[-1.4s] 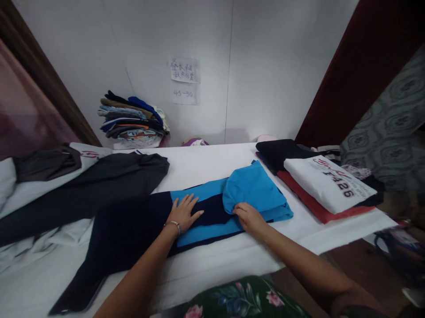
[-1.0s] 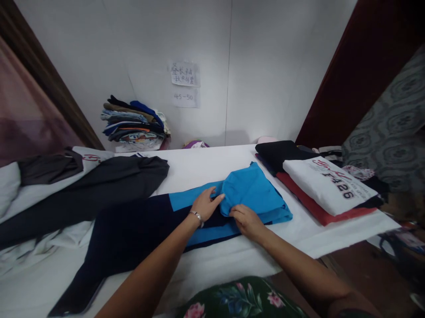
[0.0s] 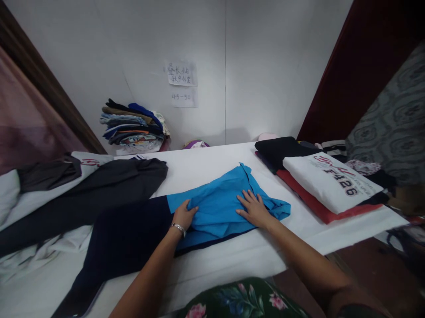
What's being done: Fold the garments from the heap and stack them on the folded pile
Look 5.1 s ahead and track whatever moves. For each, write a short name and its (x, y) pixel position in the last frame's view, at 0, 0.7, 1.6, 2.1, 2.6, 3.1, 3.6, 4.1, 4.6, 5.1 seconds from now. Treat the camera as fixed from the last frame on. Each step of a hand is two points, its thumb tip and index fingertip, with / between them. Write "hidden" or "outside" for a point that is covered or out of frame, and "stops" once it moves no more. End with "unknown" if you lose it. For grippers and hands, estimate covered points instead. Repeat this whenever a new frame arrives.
left hand: (197, 206)/(194, 199) (184, 208)/(183, 204) (178, 214)/(178, 210) (176, 207)/(171, 200) (222, 184)/(213, 179) (221, 187)/(217, 188) (237, 174)/(226, 171) (237, 174)/(232, 180) (241, 178)/(237, 175) (249, 208)/(248, 200)
right hand: (236, 211)/(237, 196) (246, 212)/(243, 195) (245, 224)/(243, 205) (245, 225)/(242, 207) (237, 219)/(235, 201) stops

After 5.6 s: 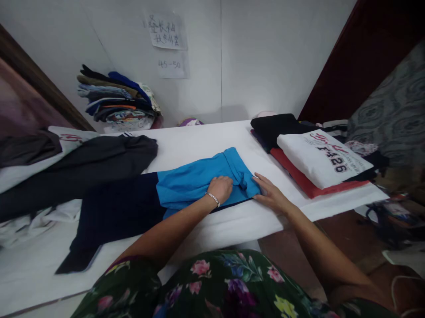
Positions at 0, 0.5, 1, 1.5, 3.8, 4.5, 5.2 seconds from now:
blue and navy hooded jacket: (176, 190) (175, 189) (174, 194) (184, 194) (216, 189) stops
left hand: (231, 185)/(232, 187) (231, 184)/(232, 185) (233, 194)/(232, 191) (204, 193)/(198, 180) (198, 200)/(198, 187) (164, 182)/(160, 178) (160, 220)/(161, 214)
right hand: (255, 196)/(252, 177) (251, 186)/(240, 174) (242, 191)/(235, 176) (236, 193)/(232, 180) (267, 168)/(269, 164) (237, 183)/(236, 171) (238, 182)/(236, 172)

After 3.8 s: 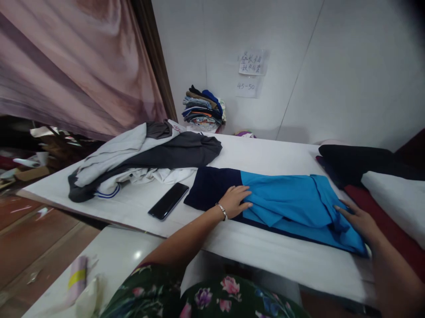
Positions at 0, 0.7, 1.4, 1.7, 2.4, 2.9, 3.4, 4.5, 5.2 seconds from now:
blue and navy hooded jacket: (266, 201) (265, 198) (265, 198) (264, 199) (263, 198) (251, 195) (246, 193) (244, 195) (248, 192)
left hand: (251, 203)/(252, 191) (223, 176)/(218, 171) (214, 206)/(216, 202) (217, 212)/(219, 206) (194, 205)/(205, 202) (258, 198)/(260, 185) (254, 198)/(253, 185) stops
right hand: (338, 203)/(340, 200) (292, 204)/(293, 192) (298, 204)/(296, 192) (288, 227)/(282, 215) (289, 236)/(278, 224) (257, 215)/(255, 197) (321, 175)/(318, 170) (317, 172)/(317, 175) (348, 247)/(344, 217)

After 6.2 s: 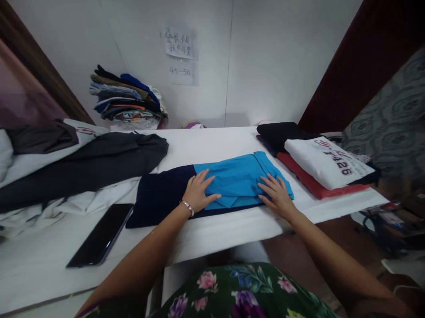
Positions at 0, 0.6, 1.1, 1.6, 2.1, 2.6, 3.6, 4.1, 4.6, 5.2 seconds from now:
left hand: (220, 195)/(214, 177) (226, 199)/(223, 181) (210, 188)/(218, 189) (212, 195)/(215, 191) (214, 187)/(212, 192) (229, 178)/(224, 166) (227, 179)/(219, 170) stops
right hand: (261, 195)/(256, 185) (247, 187)/(242, 185) (245, 195)/(241, 194) (233, 198)/(230, 185) (236, 169)/(238, 160) (235, 172)/(237, 163) (282, 194)/(283, 176) (280, 191)/(277, 176) (275, 195)/(280, 175) (282, 199)/(273, 179)

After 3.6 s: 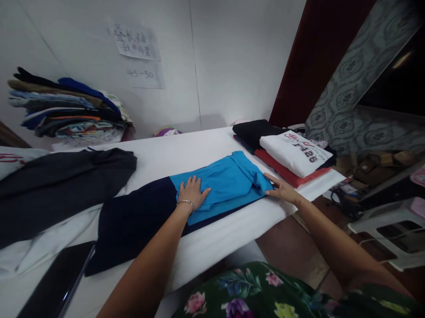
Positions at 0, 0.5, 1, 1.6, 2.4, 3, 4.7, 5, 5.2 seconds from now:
blue and navy hooded jacket: (188, 201) (188, 200) (188, 200) (187, 200) (188, 201) (188, 201) (200, 199) stops
left hand: (210, 187)/(200, 179) (210, 187)/(200, 178) (210, 187)/(201, 178) (210, 187)/(200, 179) (209, 188)/(200, 180) (209, 188)/(200, 180) (123, 205)/(111, 205) (118, 209)/(103, 204) (132, 196)/(121, 187)
right hand: (265, 191)/(262, 174) (262, 189)/(258, 175) (258, 193)/(260, 173) (265, 195)/(255, 177) (245, 190)/(247, 175) (238, 180)/(237, 169) (240, 186)/(237, 174) stops

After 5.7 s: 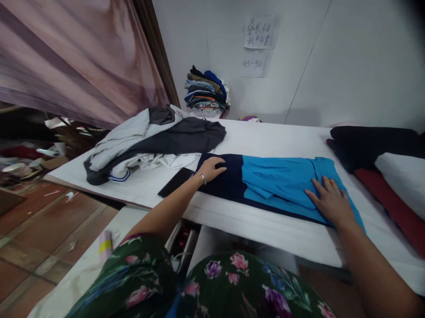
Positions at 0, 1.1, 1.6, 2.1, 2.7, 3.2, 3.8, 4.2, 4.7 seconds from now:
blue and navy hooded jacket: (264, 182) (264, 182) (264, 182) (252, 175) (251, 177) (256, 177) (256, 177) (256, 177) (258, 181)
left hand: (225, 168)/(226, 163) (227, 170)/(233, 173) (267, 179)/(266, 169) stops
right hand: (308, 191)/(313, 179) (306, 189)/(312, 178) (316, 182)/(315, 174) (318, 154)/(319, 153) (317, 155)/(319, 155) (363, 202)/(358, 193) (316, 211)/(320, 195) (320, 215)/(322, 199) (290, 189)/(289, 171)

